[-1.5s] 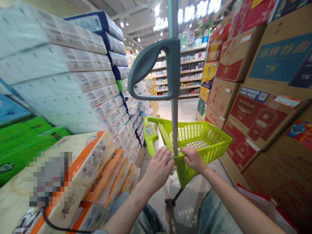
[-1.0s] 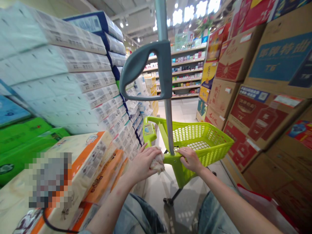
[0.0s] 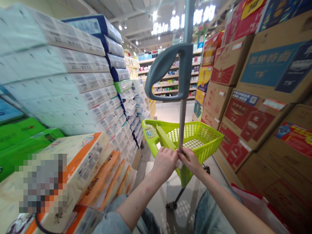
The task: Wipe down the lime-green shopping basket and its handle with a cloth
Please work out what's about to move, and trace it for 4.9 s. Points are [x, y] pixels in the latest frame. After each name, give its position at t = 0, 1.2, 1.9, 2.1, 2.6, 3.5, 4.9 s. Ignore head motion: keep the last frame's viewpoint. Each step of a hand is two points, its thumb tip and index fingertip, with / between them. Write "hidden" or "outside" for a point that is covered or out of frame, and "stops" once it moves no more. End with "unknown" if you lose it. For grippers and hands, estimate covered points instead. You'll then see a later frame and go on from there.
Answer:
white cleaning cloth: [178, 162] [169, 167] [170, 167] [168, 167] [164, 159] [168, 163] [171, 164]
left hand: [177, 159]/[176, 156] [168, 170]/[173, 157] [170, 169]/[174, 157] [168, 170]/[172, 158] [163, 158]/[167, 155] [170, 162]/[170, 158] [172, 165]/[174, 160]

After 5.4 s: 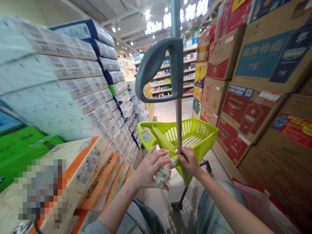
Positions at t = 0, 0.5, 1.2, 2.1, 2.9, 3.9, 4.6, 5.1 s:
white cleaning cloth: [163, 172] [168, 162] [165, 159] [162, 157] [173, 160] [163, 161] [165, 158] [169, 159]
left hand: [168, 188]/[170, 162] [168, 162]/[167, 161] [169, 166]/[168, 155] [166, 168]/[163, 154] [177, 161]/[171, 159] [163, 159]/[166, 155] [165, 155]/[167, 153] [168, 156]/[171, 153]
right hand: [179, 154]/[177, 156] [178, 153]/[177, 155] [180, 153]/[178, 154] [181, 152]/[180, 154] [193, 155]/[193, 147] [170, 159]/[166, 156] [174, 158]/[170, 159] [179, 158]/[174, 158]

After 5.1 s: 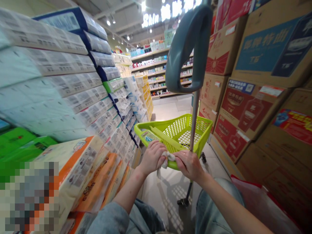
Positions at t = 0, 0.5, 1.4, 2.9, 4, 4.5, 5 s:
lime-green shopping basket cart: [176, 136] [176, 137] [172, 138] [166, 140] [170, 139] stops
white cleaning cloth: [166, 159] [169, 158] [170, 157] [154, 144] [155, 140] [151, 138] [154, 142]
left hand: [165, 157]/[168, 153] [168, 156]/[170, 154] [168, 153]/[167, 155] [152, 144]/[157, 138] [154, 137]/[156, 137] [149, 134]/[151, 136] [152, 142]/[155, 136]
right hand: [176, 158]/[171, 158] [179, 159]/[174, 159] [179, 157]/[176, 161] [180, 158]/[172, 160] [168, 155]/[171, 160] [169, 155]/[172, 162] [176, 158]/[177, 164]

